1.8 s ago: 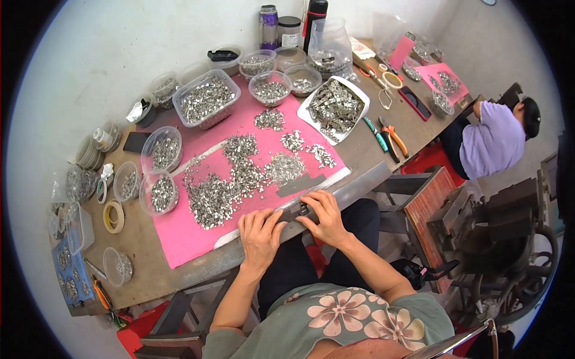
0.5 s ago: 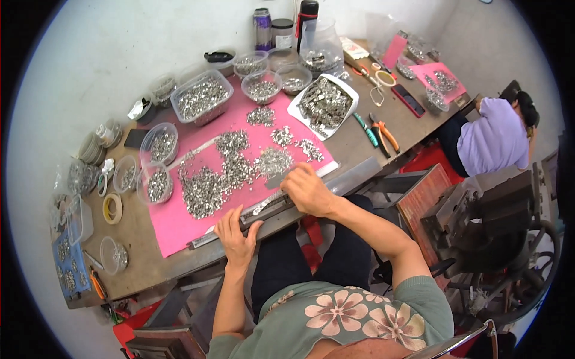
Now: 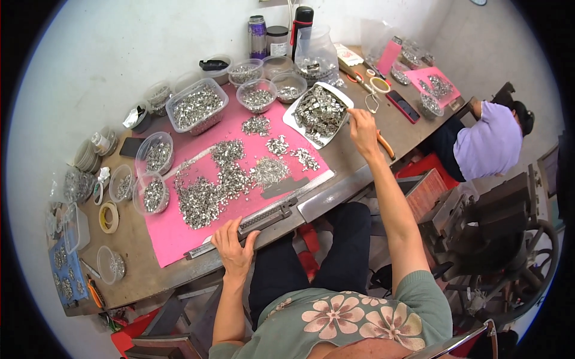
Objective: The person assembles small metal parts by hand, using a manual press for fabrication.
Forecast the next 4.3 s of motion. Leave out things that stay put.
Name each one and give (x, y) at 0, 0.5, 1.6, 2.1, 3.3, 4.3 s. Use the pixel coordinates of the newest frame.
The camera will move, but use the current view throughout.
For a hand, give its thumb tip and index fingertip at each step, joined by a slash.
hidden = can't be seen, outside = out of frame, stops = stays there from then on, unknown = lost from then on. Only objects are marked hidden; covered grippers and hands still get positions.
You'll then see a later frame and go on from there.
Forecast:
dark metal assembly jig: (265, 219) (265, 219) (265, 219) (265, 219) (273, 213) (275, 211)
left hand: (257, 232)/(239, 218) (257, 230)/(241, 216) (299, 172)/(298, 168) (265, 205)/(263, 203) (272, 211)/(265, 205) (274, 210)/(264, 204)
right hand: (350, 118)/(348, 113) (317, 171)/(311, 160) (314, 177)/(312, 173) (302, 185)/(303, 182) (307, 174)/(309, 172) (299, 186)/(297, 181)

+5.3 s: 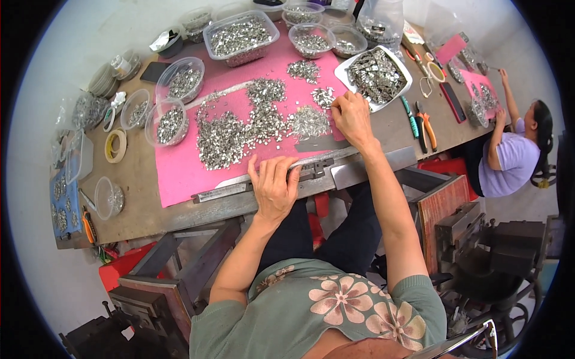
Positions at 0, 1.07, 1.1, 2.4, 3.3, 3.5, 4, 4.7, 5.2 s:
dark metal assembly jig: (304, 171) (288, 175) (287, 175) (269, 184) stops
left hand: (297, 166)/(293, 158) (259, 167)/(236, 146) (265, 169)/(241, 147) (259, 149)/(257, 146) (263, 166)/(260, 163) (263, 154)/(260, 151) (270, 171)/(268, 169) (240, 154)/(237, 151) (248, 152)/(244, 148)
right hand: (335, 106)/(337, 105) (321, 160)/(318, 155) (320, 160)/(318, 155) (276, 150)/(274, 145) (282, 170)/(280, 166) (275, 146)/(275, 143) (269, 144)/(271, 142) (288, 172)/(288, 168) (261, 146)/(262, 143)

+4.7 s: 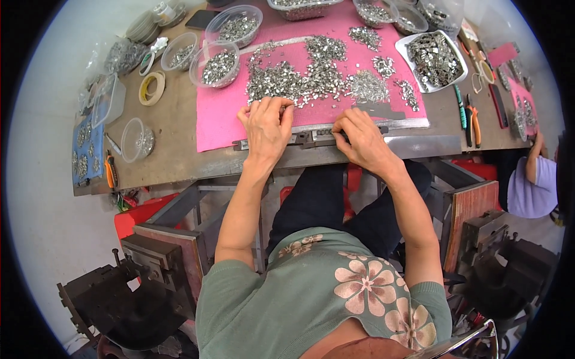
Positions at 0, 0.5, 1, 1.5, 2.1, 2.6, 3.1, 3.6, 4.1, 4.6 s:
left hand: (290, 109)/(288, 106) (299, 108)/(295, 104) (303, 109)/(297, 107) (300, 117)/(298, 113) (296, 119)/(296, 117) (334, 135)/(333, 130) (323, 125)/(307, 101) (305, 110)/(302, 106) (305, 106)/(304, 103) (314, 112)/(314, 109)
right hand: (339, 136)/(341, 131) (314, 104)/(315, 101) (341, 129)/(343, 125) (332, 124)/(331, 120) (330, 113)/(332, 111) (348, 134)/(351, 130) (342, 119)/(336, 109) (332, 112)/(329, 105) (327, 110)/(326, 106) (346, 114)/(349, 111)

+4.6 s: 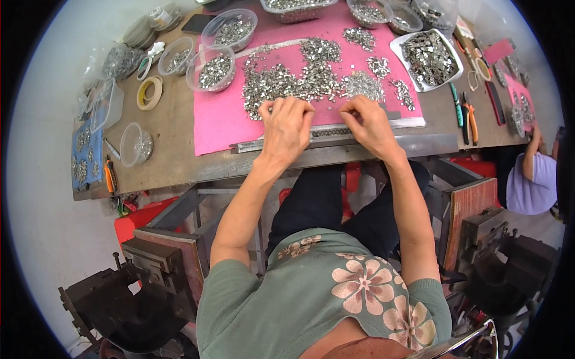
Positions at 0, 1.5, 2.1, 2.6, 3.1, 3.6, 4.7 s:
left hand: (310, 114)/(310, 111) (324, 149)/(314, 127) (306, 122)/(307, 111) (297, 121)/(294, 104) (308, 133)/(311, 121) (313, 112)/(312, 108) (315, 135)/(313, 131)
right hand: (343, 115)/(345, 112) (363, 141)/(362, 129) (336, 115)/(333, 108) (343, 120)/(334, 110) (347, 110)/(344, 106) (332, 117)/(333, 112) (328, 133)/(329, 128)

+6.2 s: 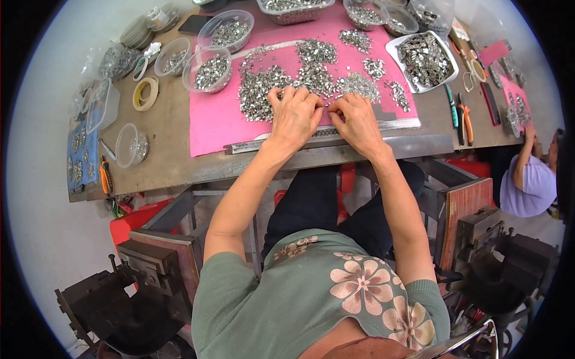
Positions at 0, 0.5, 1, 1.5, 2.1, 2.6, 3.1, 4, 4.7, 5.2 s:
left hand: (320, 110)/(317, 105) (316, 137)/(314, 132) (316, 136)/(315, 129) (319, 135)/(312, 126) (313, 103)/(313, 98) (315, 108)/(314, 104) (331, 134)/(329, 129) (316, 132)/(321, 118) (325, 106)/(320, 104) (326, 106)/(323, 102)
right hand: (332, 114)/(332, 111) (328, 135)/(329, 128) (335, 111)/(337, 108) (330, 121)/(330, 116) (336, 124)/(337, 123) (333, 102)/(333, 98) (342, 122)/(344, 119) (345, 110)/(337, 96) (350, 115)/(350, 110) (346, 113)/(350, 113)

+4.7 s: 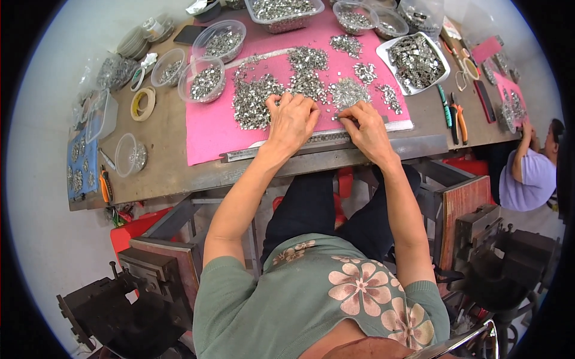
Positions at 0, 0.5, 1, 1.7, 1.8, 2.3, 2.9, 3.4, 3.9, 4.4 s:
long flat metal slide bar: (246, 153) (246, 153) (246, 153) (246, 153) (246, 153) (246, 153) (246, 153) (246, 153) (249, 154) (323, 138)
dark metal assembly jig: (327, 141) (327, 141) (327, 141) (327, 141) (327, 141) (327, 141) (327, 141) (327, 141) (330, 143) (345, 143)
left hand: (317, 112)/(313, 110) (318, 111)/(315, 108) (325, 111)/(322, 108) (326, 112)/(324, 108) (326, 111)/(324, 107) (332, 133)/(331, 129) (335, 140)/(334, 134) (336, 134)/(333, 125) (241, 165)/(234, 150) (327, 151)/(331, 130)
right hand: (343, 120)/(342, 115) (338, 118)/(343, 117) (341, 120)/(344, 117) (340, 109)/(342, 106) (339, 108)/(342, 105) (347, 134)/(351, 129) (349, 137)/(350, 130) (347, 131)/(348, 125) (364, 130)/(365, 122) (367, 140)/(367, 131)

